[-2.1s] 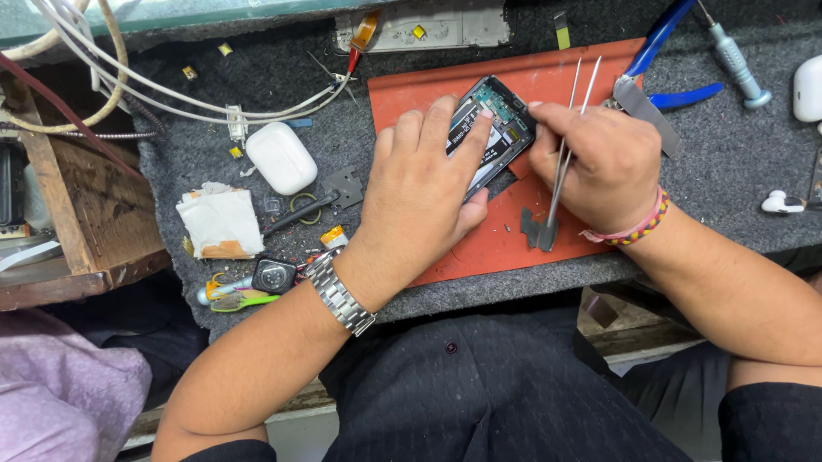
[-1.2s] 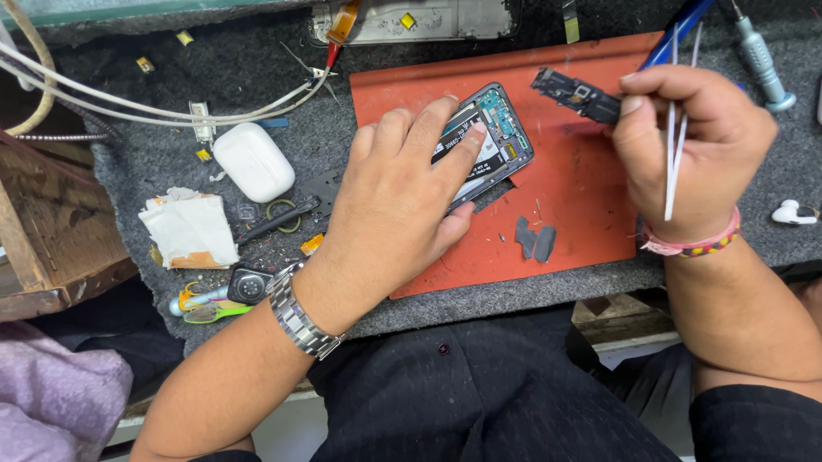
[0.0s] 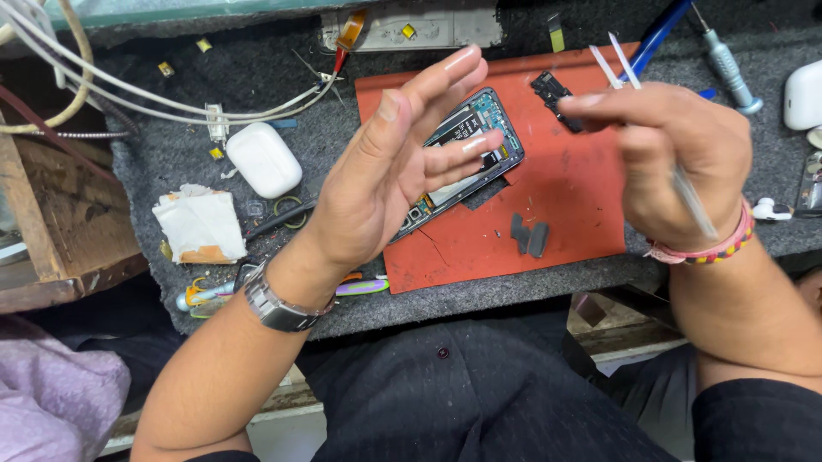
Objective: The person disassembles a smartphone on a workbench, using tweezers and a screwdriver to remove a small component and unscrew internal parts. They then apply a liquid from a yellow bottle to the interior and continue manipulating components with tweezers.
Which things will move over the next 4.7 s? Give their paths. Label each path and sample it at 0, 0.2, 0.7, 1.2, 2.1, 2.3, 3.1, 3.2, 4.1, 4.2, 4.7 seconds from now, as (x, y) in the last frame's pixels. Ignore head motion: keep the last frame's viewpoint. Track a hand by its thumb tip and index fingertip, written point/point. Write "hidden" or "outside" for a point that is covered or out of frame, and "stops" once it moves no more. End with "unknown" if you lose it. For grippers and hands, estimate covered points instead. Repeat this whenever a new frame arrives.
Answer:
metal tweezers: (668, 160) (595, 125) (559, 116) (680, 110) (644, 199) (660, 177) (731, 175) (731, 168) outside (816, 58) (735, 38)
left hand: (383, 100)/(467, 55) (357, 107)/(482, 74) (381, 111)/(502, 94) (342, 68)/(507, 122) (360, 87)/(526, 155) (368, 98)/(537, 168) (442, 163)/(527, 120) (442, 167)/(526, 124) (409, 93)/(457, 140) (416, 110)/(461, 106) (453, 170)/(475, 58)
right hand: (607, 131)/(596, 109) (514, 109)/(543, 105) (504, 103)/(532, 123) (722, 73)/(623, 102) (562, 196)/(588, 184) (574, 200)/(598, 191) (634, 148)/(635, 148) (631, 113)/(610, 103) (733, 43)/(732, 52) (720, 11)/(717, 20) (695, 42)/(682, 25)

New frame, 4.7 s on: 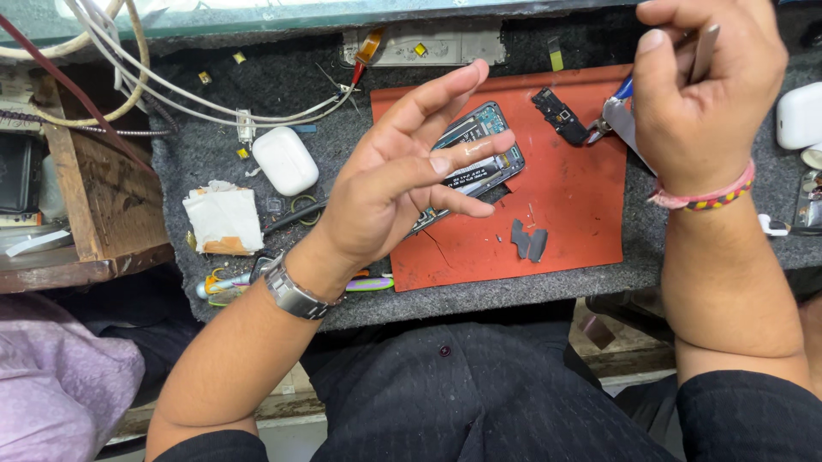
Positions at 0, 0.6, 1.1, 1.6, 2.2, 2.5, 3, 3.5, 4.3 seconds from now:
metal tweezers: (704, 54) (608, 173) (498, 185) (535, 163) (703, 107) (720, 39) (645, 71) (577, 83) (609, 97)
clear plastic film: hidden hidden hidden (491, 177) (392, 114) (443, 105) (508, 94) (508, 94) hidden
left hand: (444, 162)/(466, 66) (448, 197)/(477, 127) (474, 212)/(519, 172) (449, 190)/(389, 75) (436, 170)/(457, 123) (450, 140)/(450, 124) (484, 193)/(481, 136) (484, 178)/(459, 99) (482, 166)/(477, 91)
right hand: (669, 57)/(657, 43) (548, 155)/(532, 153) (491, 204)/(508, 181) (516, 189)/(505, 185) (709, 54)/(692, 81) (690, 56)/(685, 64) (617, 77)/(599, 84) (562, 97)/(541, 111) (601, 117)/(598, 91)

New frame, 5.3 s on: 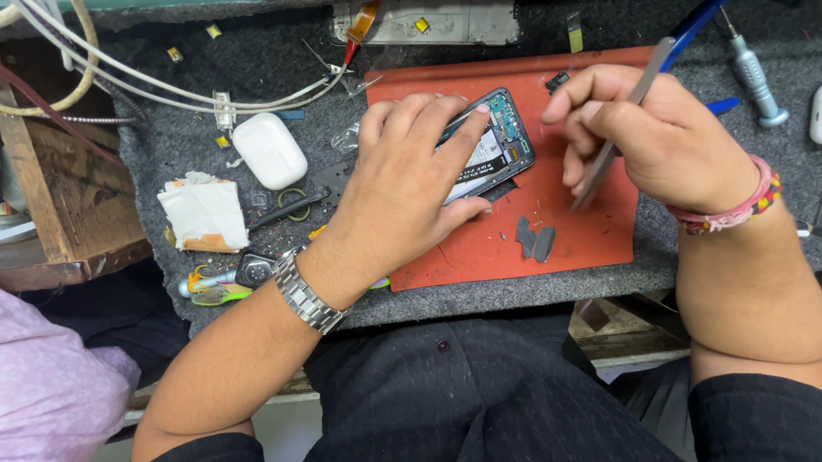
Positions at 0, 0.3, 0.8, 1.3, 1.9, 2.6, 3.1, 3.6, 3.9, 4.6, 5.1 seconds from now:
metal tweezers: (623, 122) (607, 138) (541, 217) (545, 240) stops
opened smartphone: (478, 151) (479, 158) (455, 167) (455, 167) (446, 166) (449, 167) (445, 174) (470, 166) (459, 161) stops
light blue precision screwdriver: (754, 77) (754, 77) (754, 77) (754, 77) (754, 77) (754, 77) (754, 77) (741, 95) (732, 107) (708, 139) (699, 141)
clear plastic film: (347, 136) (346, 134) (359, 117) (374, 97) stops
left hand: (481, 216)/(482, 111) (483, 202)/(489, 106) (433, 126)/(454, 113) (398, 98)/(409, 79) (410, 171)/(404, 132) (411, 173)/(408, 135) (418, 172)/(417, 131) (472, 216)/(482, 134) (455, 211)/(472, 132) (467, 213)/(474, 124) (466, 219)/(475, 128)
right hand: (590, 112)/(556, 120) (578, 130)/(527, 115) (545, 240)/(523, 224) (532, 179)/(520, 146) (456, 251)/(435, 208) (441, 249)/(427, 204) (522, 187)/(511, 151) (686, 70)/(738, 41) unknown

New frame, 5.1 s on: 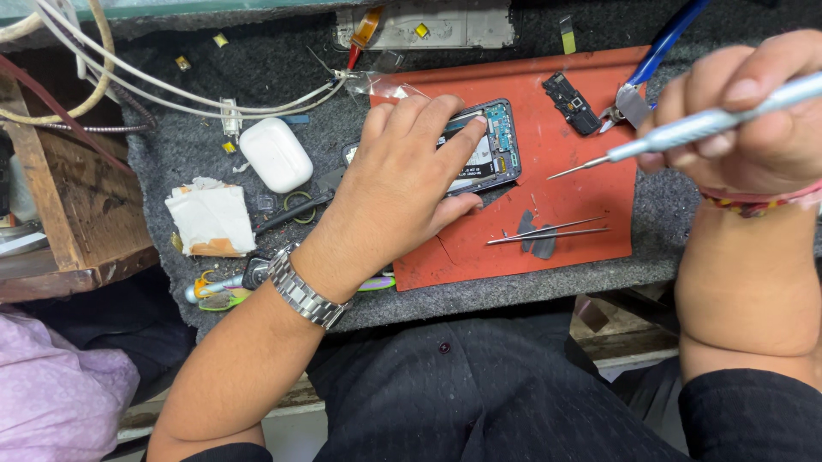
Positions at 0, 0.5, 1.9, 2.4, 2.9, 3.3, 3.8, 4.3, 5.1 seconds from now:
light blue precision screwdriver: (700, 126) (594, 90) hidden hidden (499, 130) hidden hidden hidden hidden
right hand: (755, 125)/(724, 93) (569, 97)/(586, 85) (545, 139)/(534, 128) (558, 133)/(559, 121) (545, 134)/(552, 112) (566, 127)/(567, 125) (531, 143)/(534, 118) (534, 132)/(542, 104) (536, 128)/(556, 105)

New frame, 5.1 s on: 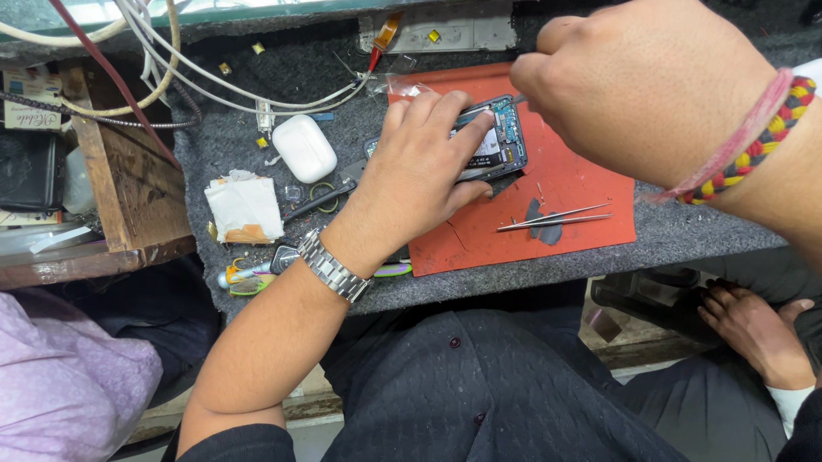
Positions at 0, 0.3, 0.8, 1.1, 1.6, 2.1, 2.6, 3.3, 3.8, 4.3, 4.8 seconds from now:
light blue precision screwdriver: hidden (533, 112) (537, 132) (536, 132) (533, 131) (533, 134) (524, 142) hidden hidden hidden (535, 138)
left hand: (484, 200)/(486, 115) (489, 171)/(484, 112) (486, 173)/(483, 115) (486, 173)/(483, 115) (484, 173)/(481, 115) (484, 173)/(480, 116) (485, 175)/(482, 118) (496, 147)/(488, 104) (489, 147)/(483, 105) stops
right hand: (540, 107)/(558, 86) (558, 118)/(592, 111) (552, 137)/(600, 130) (551, 135)/(599, 132) (546, 138)/(595, 135) (548, 139)/(595, 135) (560, 158)/(587, 152) (566, 127)/(552, 124) (551, 118)/(549, 103) (568, 152)/(564, 133) (565, 159)/(573, 131)

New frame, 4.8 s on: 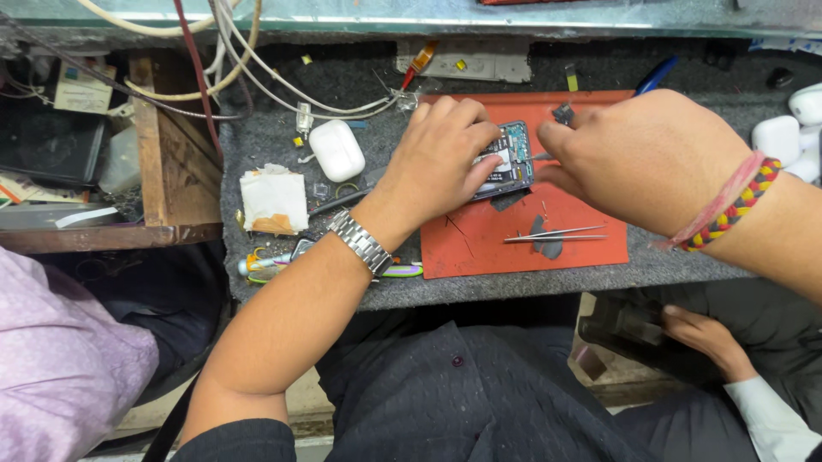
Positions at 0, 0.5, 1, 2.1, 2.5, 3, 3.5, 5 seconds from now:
light blue precision screwdriver: (542, 157) (541, 158) (536, 156) (555, 99) (599, 143) (579, 141) (546, 142) (533, 146)
left hand: (498, 164)/(496, 142) (499, 164)/(497, 141) (504, 167)/(502, 139) (488, 120)/(483, 119) (485, 129)/(479, 124) (485, 131)/(479, 126) (486, 132)/(479, 128) (487, 138)/(480, 133)
right hand: (567, 176)/(575, 152) (564, 174)/(567, 148) (578, 165)/(586, 161) (558, 109)/(558, 95) (579, 152)/(592, 139) (565, 150)/(579, 139) (555, 136)/(586, 134) (550, 155)/(588, 146)

